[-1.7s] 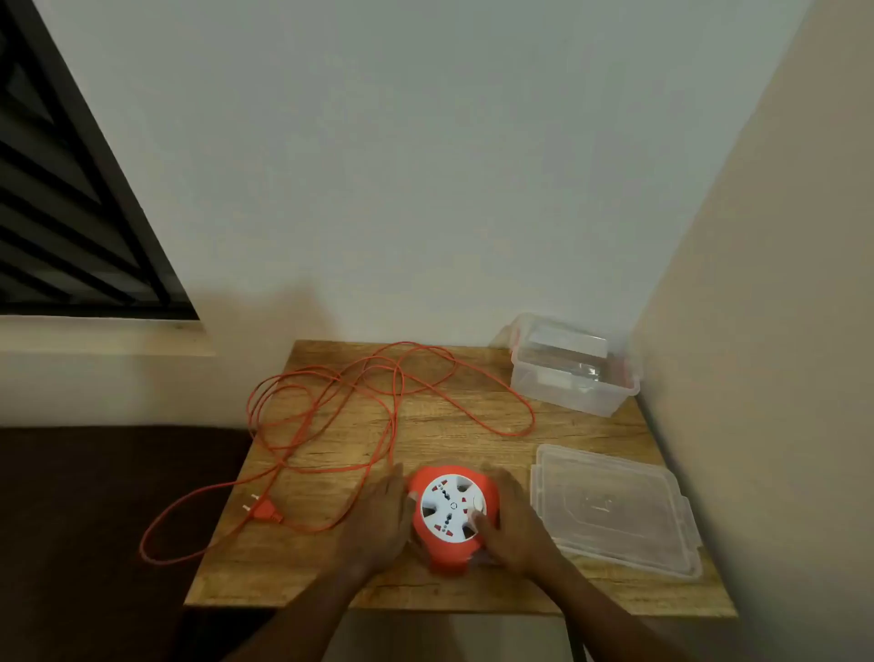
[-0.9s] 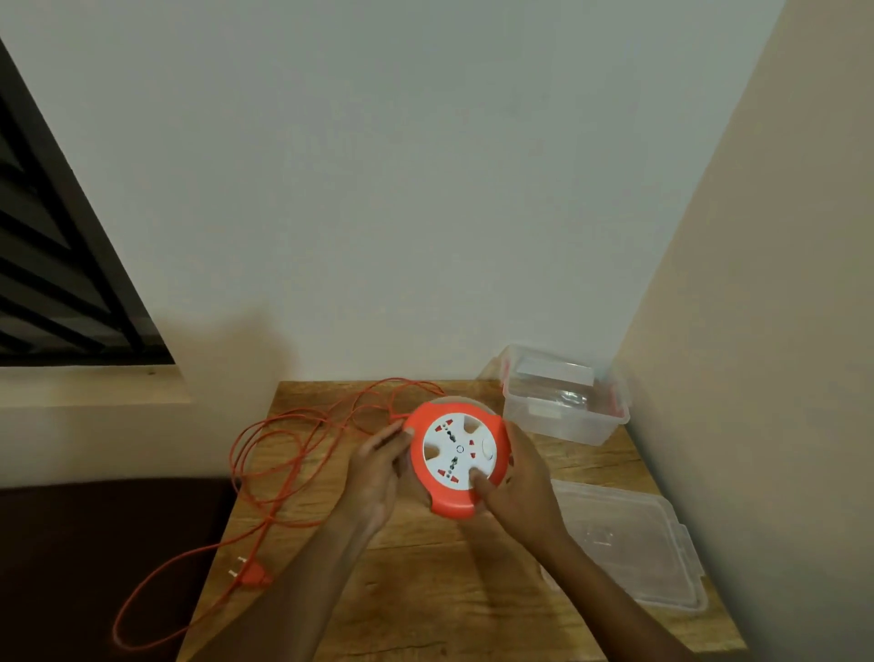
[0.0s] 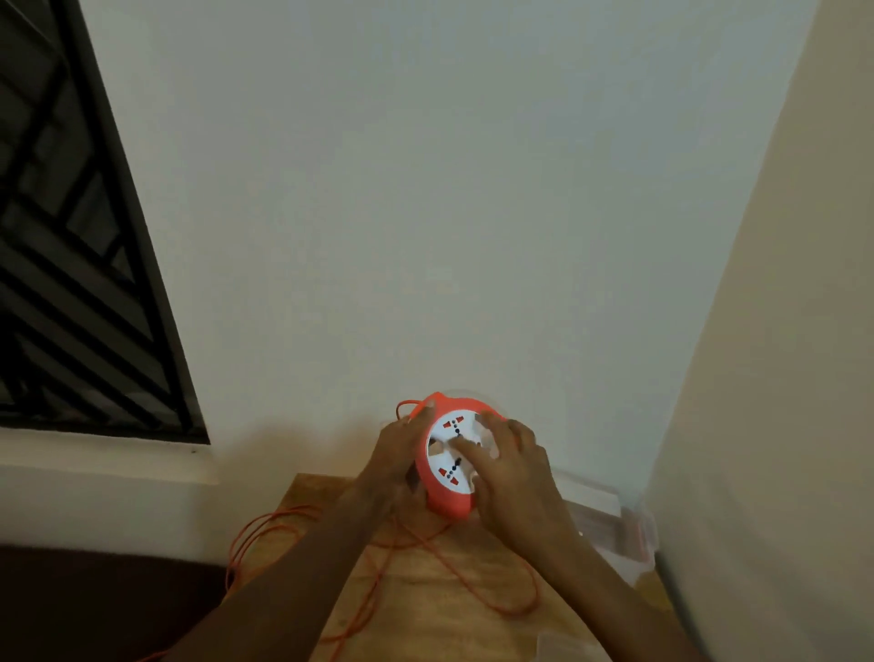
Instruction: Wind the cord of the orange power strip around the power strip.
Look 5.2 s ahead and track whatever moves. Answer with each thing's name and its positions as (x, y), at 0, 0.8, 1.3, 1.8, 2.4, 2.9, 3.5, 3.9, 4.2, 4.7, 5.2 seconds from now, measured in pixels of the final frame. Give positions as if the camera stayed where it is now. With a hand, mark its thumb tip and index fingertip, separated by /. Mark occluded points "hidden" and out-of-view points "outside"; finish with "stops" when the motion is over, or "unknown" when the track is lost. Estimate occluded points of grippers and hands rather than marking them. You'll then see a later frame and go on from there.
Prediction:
round orange power strip reel with cord: (460, 452) (430, 409) (444, 403) (433, 407) (435, 411) (442, 398) (436, 395) (451, 385) (439, 381) (443, 387) (440, 379)
left hand: (432, 403)/(444, 421) (397, 367)/(420, 376) (407, 361)/(421, 368) (399, 364)/(415, 373) (409, 359)/(426, 368) (406, 353)/(419, 359) (407, 345)/(422, 355) (416, 337)/(429, 346) (406, 336)/(424, 345) (421, 334)/(436, 345) (410, 329)/(428, 343)
right hand: (466, 488)/(458, 442) (432, 442)/(406, 388) (410, 413)/(433, 366) (424, 435)/(424, 394) (436, 446)/(414, 388) (415, 390)/(454, 359) (450, 429)/(411, 378) (416, 375)/(457, 346) (431, 417)/(424, 369) (445, 409)/(423, 362) (438, 415)/(428, 364)

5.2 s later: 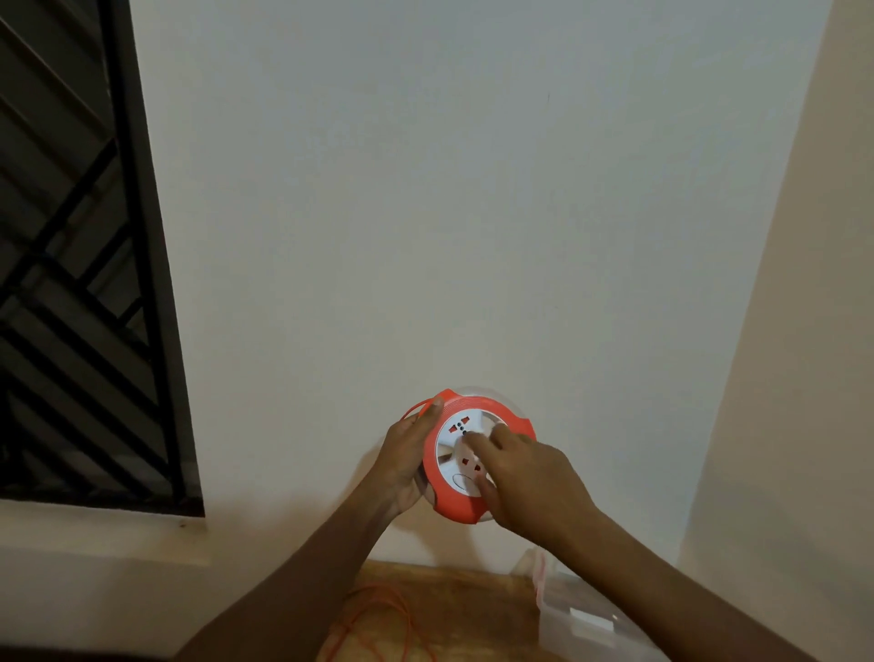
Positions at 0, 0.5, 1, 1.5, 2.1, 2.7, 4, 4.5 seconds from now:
round orange power strip reel with cord: (475, 455) (479, 465) (487, 455) (484, 457) (487, 451) (478, 454) (479, 466) (480, 473)
left hand: (446, 403)/(458, 415) (459, 412)/(468, 420) (456, 404)/(467, 412) (454, 406)/(464, 412) (455, 401)/(467, 411) (451, 403)/(468, 411) (455, 420)/(466, 426) (461, 424)/(473, 429)
right hand: (476, 494)/(464, 439) (489, 487)/(453, 441) (469, 450)/(499, 424) (490, 490)/(459, 434) (469, 457)/(491, 413) (487, 492)/(451, 442) (500, 507)/(450, 456) (469, 499)/(464, 440)

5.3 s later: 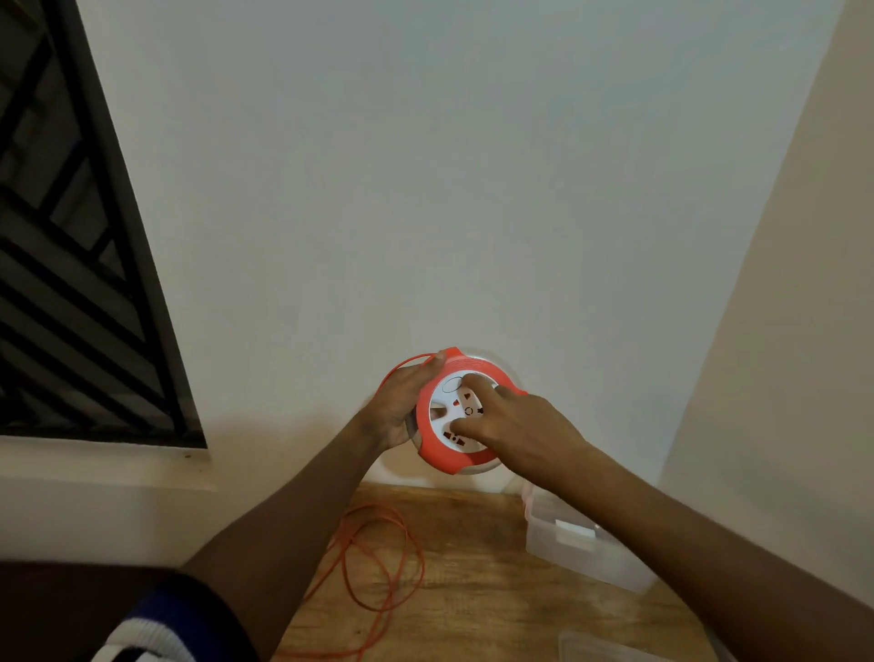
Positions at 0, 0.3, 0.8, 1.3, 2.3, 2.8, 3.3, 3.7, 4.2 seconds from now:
round orange power strip reel with cord: (467, 410) (467, 412) (468, 405) (465, 403) (464, 396) (467, 405) (463, 402) (474, 389) (459, 406)
left hand: (447, 357)/(462, 362) (446, 362)/(461, 370) (444, 357)/(458, 367) (439, 355)/(452, 363) (433, 350)/(449, 358) (440, 355)/(450, 360) (437, 350)/(451, 359) (444, 341)/(453, 349) (426, 356)/(441, 363)
right hand: (491, 451)/(459, 423) (485, 439)/(444, 407) (442, 407)/(469, 368) (484, 438)/(434, 397) (470, 423)/(462, 366) (496, 445)/(443, 418) (476, 433)/(436, 377) (447, 392)/(480, 348) (491, 439)/(441, 413)

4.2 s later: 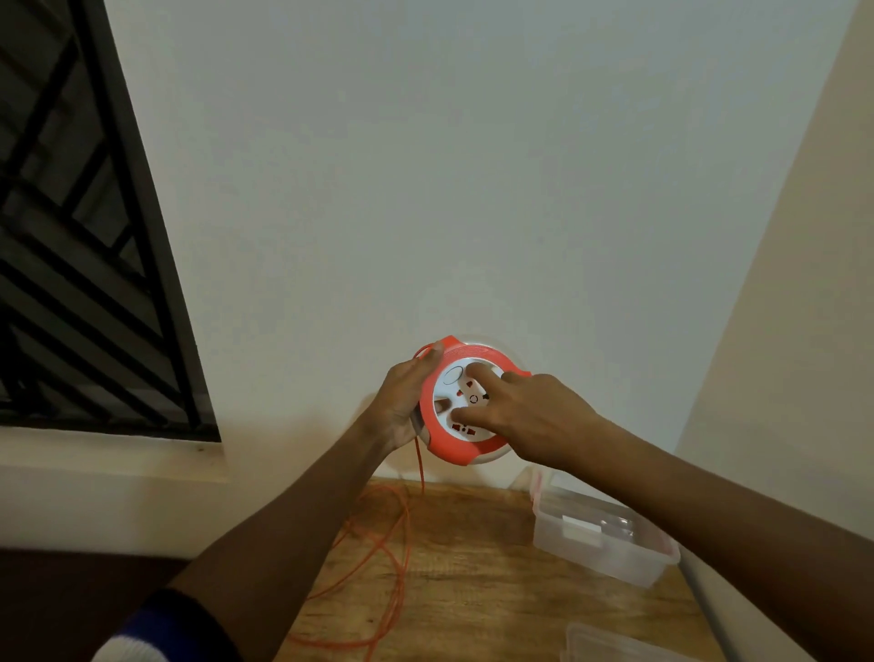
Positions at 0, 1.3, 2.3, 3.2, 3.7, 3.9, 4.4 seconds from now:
round orange power strip reel with cord: (471, 400) (473, 401) (470, 417) (475, 406) (472, 404) (469, 406) (480, 400)
left hand: (440, 351)/(453, 358) (440, 352)/(450, 360) (450, 367)/(461, 378) (450, 354)/(462, 364) (446, 352)/(462, 365) (448, 354)/(461, 364) (448, 351)/(456, 358)
right hand: (502, 432)/(455, 406) (493, 439)/(471, 392) (520, 457)/(465, 427) (458, 421)/(471, 379) (503, 438)/(458, 408) (496, 441)/(450, 393) (451, 404)/(480, 365)

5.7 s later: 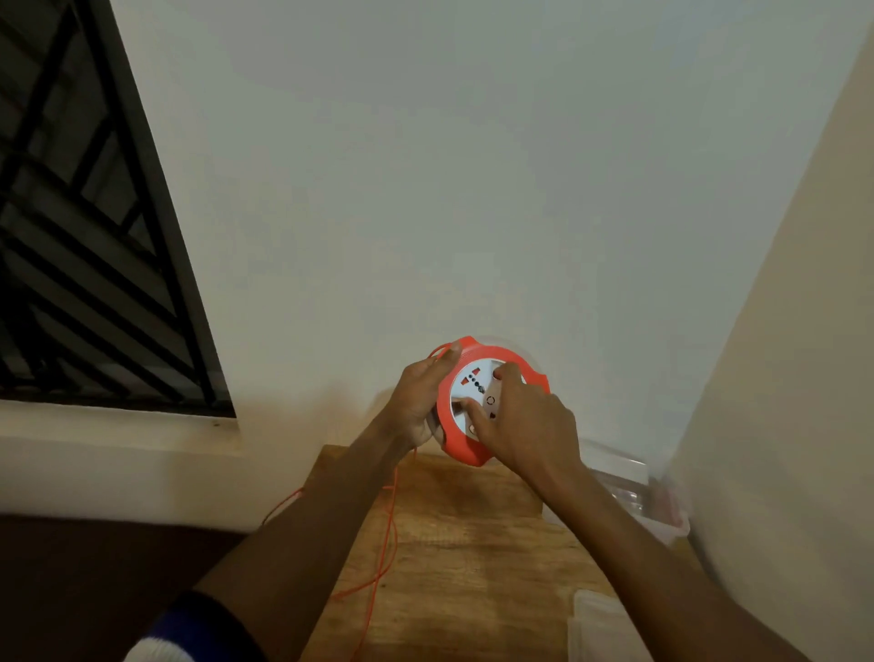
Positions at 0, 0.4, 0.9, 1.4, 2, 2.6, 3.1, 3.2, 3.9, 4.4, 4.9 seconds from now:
round orange power strip reel with cord: (490, 400) (488, 464) (488, 477) (482, 505) (468, 515) (481, 505) (475, 511) (477, 517) (485, 544) (479, 520) (467, 515)
left hand: (459, 350)/(472, 362) (468, 411)/(480, 431) (459, 423)/(476, 439) (453, 447)/(468, 460) (444, 457)/(461, 472) (447, 457)/(464, 459) (446, 459)/(471, 475) (450, 465)/(472, 480) (464, 484)/(482, 499) (455, 474)/(462, 474) (435, 467)/(448, 472)
right hand: (463, 398)/(498, 365) (496, 500)/(456, 464) (463, 489)/(474, 431) (477, 501)/(483, 473) (478, 553)/(441, 500) (453, 500)/(480, 462) (479, 525)/(477, 502) (482, 546)/(458, 503) (487, 578)/(456, 519) (459, 536)/(468, 478) (474, 522)/(468, 493)

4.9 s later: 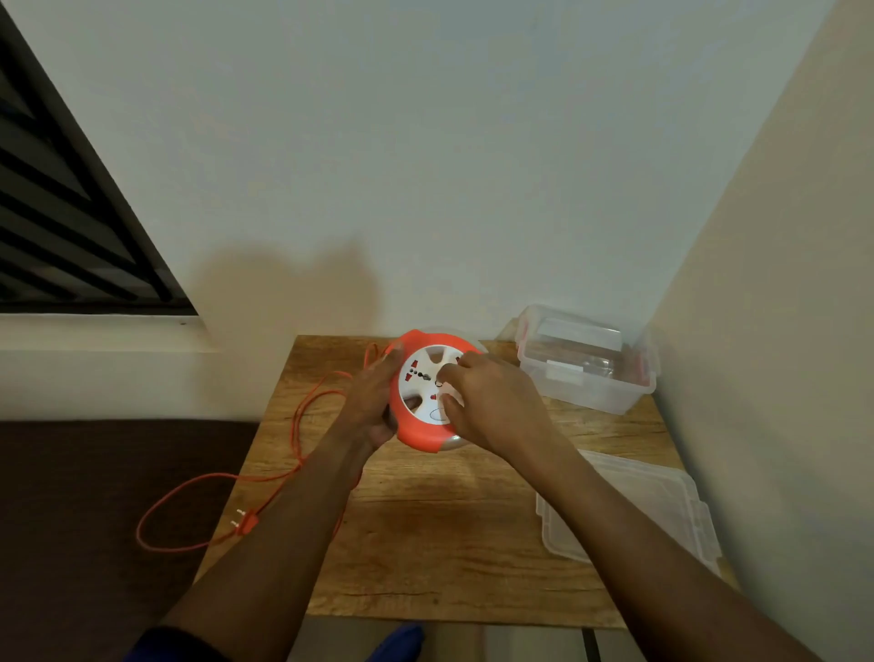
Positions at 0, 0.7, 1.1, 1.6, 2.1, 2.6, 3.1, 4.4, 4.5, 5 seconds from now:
left hand: (405, 346)/(421, 351) (415, 352)/(436, 365) (422, 343)/(431, 348) (412, 341)/(428, 349) (411, 340)/(422, 348) (411, 337)/(424, 347) (410, 346)/(422, 353) (410, 354)/(426, 359) (412, 355)/(427, 361) (408, 347)/(429, 354)
right hand: (445, 395)/(439, 368) (450, 419)/(404, 388) (420, 387)/(443, 344) (463, 420)/(412, 385) (449, 418)/(407, 382) (437, 398)/(426, 355) (453, 417)/(398, 385) (466, 425)/(410, 401) (459, 427)/(402, 402) (426, 420)/(406, 369)

